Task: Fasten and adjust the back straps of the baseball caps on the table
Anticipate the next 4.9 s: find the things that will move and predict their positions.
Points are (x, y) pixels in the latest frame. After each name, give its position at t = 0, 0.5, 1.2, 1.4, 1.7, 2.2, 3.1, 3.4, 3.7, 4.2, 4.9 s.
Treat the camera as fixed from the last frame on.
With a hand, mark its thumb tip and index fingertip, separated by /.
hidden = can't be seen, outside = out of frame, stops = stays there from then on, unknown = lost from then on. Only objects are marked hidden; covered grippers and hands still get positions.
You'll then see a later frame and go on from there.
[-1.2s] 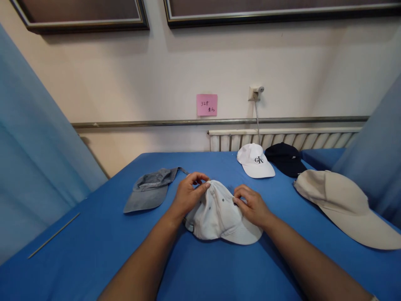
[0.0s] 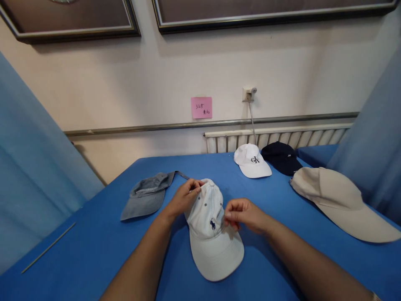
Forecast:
pale blue cap with polo logo: (212, 227) (219, 229) (252, 214) (282, 205) (288, 203) (293, 204) stops
gray denim cap with white lettering: (148, 195) (148, 195) (148, 195) (148, 195) (148, 195) (148, 195) (144, 197) (146, 196) (176, 192) (204, 195) (219, 201)
left hand: (201, 188)/(199, 192) (204, 186)/(202, 190) (230, 181)/(230, 184) (253, 174)/(253, 177) (265, 172)/(264, 174) (253, 173)/(255, 172) (166, 188)/(158, 181) (165, 189)/(166, 189) (195, 184)/(195, 184) (186, 181)/(186, 176) (210, 196)/(209, 200)
right hand: (224, 215)/(226, 219) (237, 196)/(235, 196) (266, 183)/(265, 183) (290, 175)/(289, 176) (304, 178)/(303, 180) (314, 177)/(312, 176) (223, 211)/(221, 212) (221, 212)/(219, 214) (223, 205)/(220, 201) (228, 198)/(228, 189) (234, 194)/(234, 188)

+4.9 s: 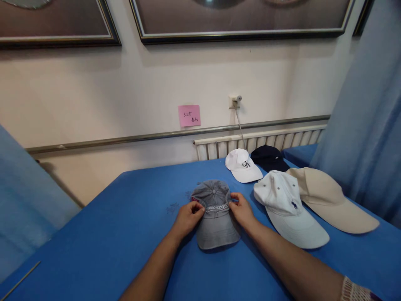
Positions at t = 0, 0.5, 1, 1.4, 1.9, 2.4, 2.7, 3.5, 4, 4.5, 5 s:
gray denim cap with white lettering: (215, 212) (216, 209) (216, 210) (208, 214) (200, 222) (201, 211) (201, 201) (214, 205) stops
left hand: (205, 208)/(204, 212) (234, 245)/(228, 219) (232, 247)/(232, 216) (188, 215)/(196, 203) (219, 228)/(211, 214) (203, 227)/(210, 224) (184, 208)/(191, 193) (197, 211)/(201, 200) (205, 209)/(207, 207) (198, 203)/(198, 205) (203, 208)/(204, 204)
right hand: (230, 202)/(229, 196) (229, 201)/(229, 197) (227, 203)/(228, 199) (219, 214)/(220, 216) (224, 203)/(223, 212) (229, 210)/(221, 205) (222, 212)/(220, 212) (223, 203)/(229, 211) (228, 198)/(228, 200) (222, 209)/(221, 199) (226, 200)/(228, 205)

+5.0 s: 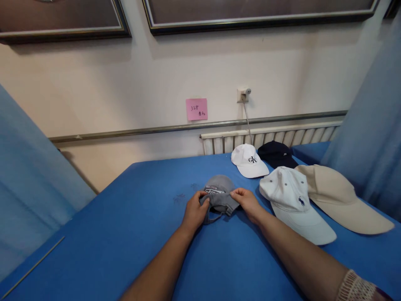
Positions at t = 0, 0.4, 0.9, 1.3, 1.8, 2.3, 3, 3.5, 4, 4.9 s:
left hand: (208, 199)/(209, 195) (227, 216)/(224, 203) (225, 214)/(226, 211) (220, 203)/(219, 208) (221, 203)/(218, 210) (218, 201)/(219, 199) (227, 219)/(232, 215) (219, 212)/(221, 213) (208, 207)/(212, 203) (218, 200)/(219, 203)
right hand: (230, 192)/(232, 197) (231, 191)/(233, 195) (230, 193)/(231, 196) (229, 199)/(224, 196) (223, 211)/(216, 206) (225, 205)/(224, 200) (224, 202)/(225, 198) (224, 201)/(226, 198) (224, 202)/(226, 199) (224, 205)/(222, 199)

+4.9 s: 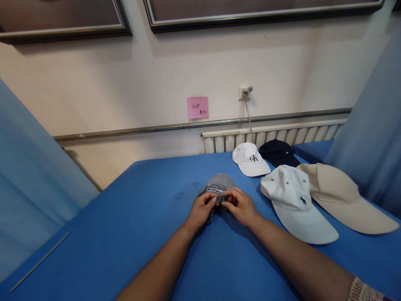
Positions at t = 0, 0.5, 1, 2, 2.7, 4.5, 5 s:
left hand: (219, 198)/(219, 201) (221, 202)/(218, 208) (220, 201)/(217, 204) (219, 201)/(221, 200) (225, 210)/(224, 205) (216, 198)/(219, 197) (215, 198)/(217, 199)
right hand: (224, 203)/(223, 198) (222, 207)/(220, 202) (222, 206)/(219, 202) (224, 201)/(225, 201) (223, 203)/(225, 207) (228, 194)/(229, 199) (226, 197)/(227, 201)

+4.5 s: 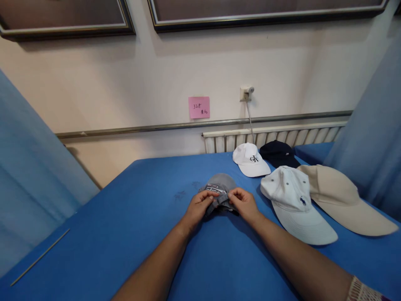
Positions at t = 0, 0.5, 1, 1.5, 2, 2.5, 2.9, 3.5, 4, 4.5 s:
left hand: (216, 197)/(219, 196) (215, 197)/(217, 198) (223, 203)/(223, 203) (220, 201)/(217, 202) (220, 201)/(216, 198) (220, 202)/(216, 198) (219, 200)/(217, 201) (219, 206)/(214, 210) stops
right hand: (228, 194)/(229, 199) (226, 197)/(227, 201) (226, 197)/(227, 201) (220, 211)/(218, 201) (220, 210)/(219, 203) (221, 209)/(221, 205) (221, 207)/(220, 202) (220, 210)/(219, 204) stops

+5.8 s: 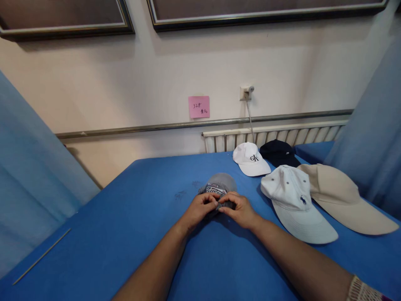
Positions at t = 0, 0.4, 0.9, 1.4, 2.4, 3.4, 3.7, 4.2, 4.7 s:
left hand: (221, 204)/(214, 209) (219, 200)/(215, 204) (222, 201)/(217, 206) (220, 201)/(217, 202) stops

